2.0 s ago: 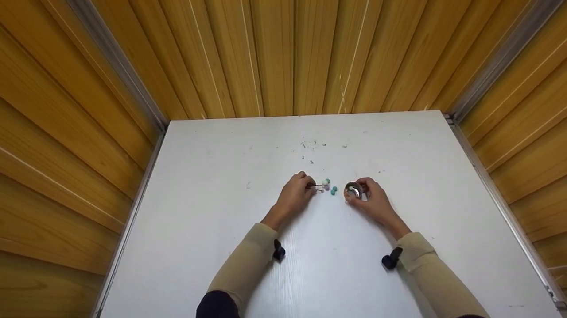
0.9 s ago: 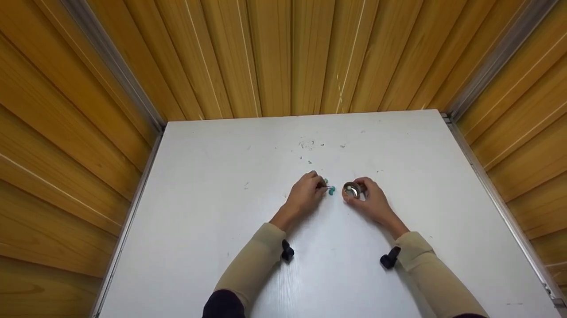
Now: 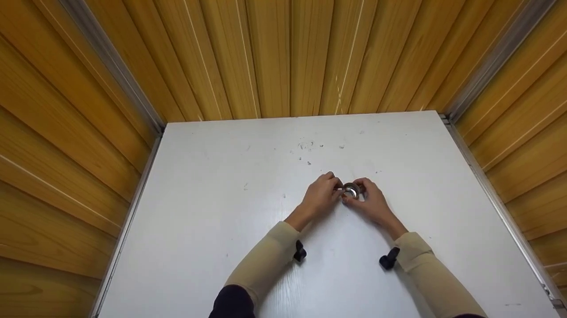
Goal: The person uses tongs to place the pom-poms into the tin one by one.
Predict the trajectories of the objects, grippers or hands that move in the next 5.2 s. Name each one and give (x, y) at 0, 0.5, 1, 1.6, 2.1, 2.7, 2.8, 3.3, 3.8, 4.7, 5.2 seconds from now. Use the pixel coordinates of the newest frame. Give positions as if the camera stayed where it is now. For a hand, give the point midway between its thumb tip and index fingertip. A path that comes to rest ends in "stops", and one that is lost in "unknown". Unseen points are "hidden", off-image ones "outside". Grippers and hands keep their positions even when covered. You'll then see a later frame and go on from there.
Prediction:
black tweezers: (339, 189) (327, 189) (323, 192) (322, 191) (325, 191) (333, 188) (334, 188) (337, 189) (337, 189) (337, 190) (323, 188)
teal pom-pom: (330, 193) (330, 193) (330, 193) (330, 193) (333, 192) (340, 188) (342, 188) (345, 189) stops
left hand: (347, 192) (335, 193) (331, 196) (330, 196) (333, 194) (340, 192) (341, 192) (344, 193) (344, 193) (345, 194) (331, 192)

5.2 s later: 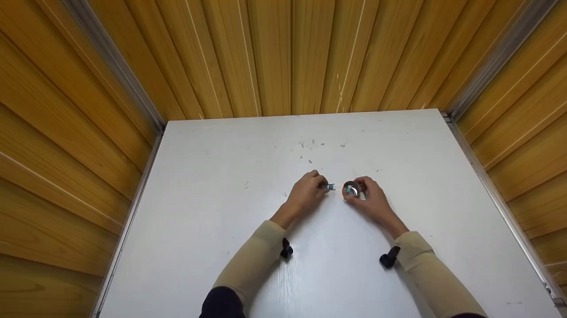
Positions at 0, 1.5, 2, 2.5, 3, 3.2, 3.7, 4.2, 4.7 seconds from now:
black tweezers: (324, 186) (317, 184) (313, 187) (316, 184) (331, 185) (336, 185) (339, 188) (333, 186) (318, 184)
cream pom-pom: hidden (321, 184) (321, 184) (323, 184) (338, 183) (343, 185) (346, 189) hidden hidden
left hand: (333, 190) (324, 188) (320, 190) (323, 188) (337, 188) (343, 189) (346, 191) (339, 189) (326, 187)

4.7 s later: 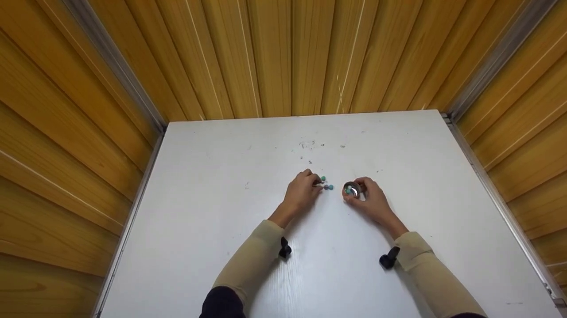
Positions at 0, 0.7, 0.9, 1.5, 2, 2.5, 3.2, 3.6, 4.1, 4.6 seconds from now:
black tweezers: (318, 185) (317, 186) (318, 186) (326, 187) (340, 188) (340, 189) (326, 183) (320, 185) stops
purple pom-pom: (326, 187) (326, 187) (326, 187) (334, 185) (347, 188) (348, 190) hidden hidden hidden hidden
left hand: (326, 188) (325, 190) (326, 190) (334, 190) (346, 191) (348, 192) (334, 187) stops

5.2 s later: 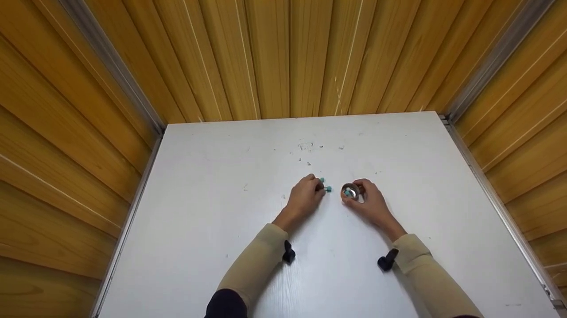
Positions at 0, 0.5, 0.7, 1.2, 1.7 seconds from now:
black tweezers: (321, 189) (332, 186) (335, 186) (338, 190) (334, 188)
teal pom-pom: (329, 189) (340, 185) (343, 186) (346, 190) (345, 191)
left hand: (329, 192) (339, 190) (342, 190) (345, 194) (341, 191)

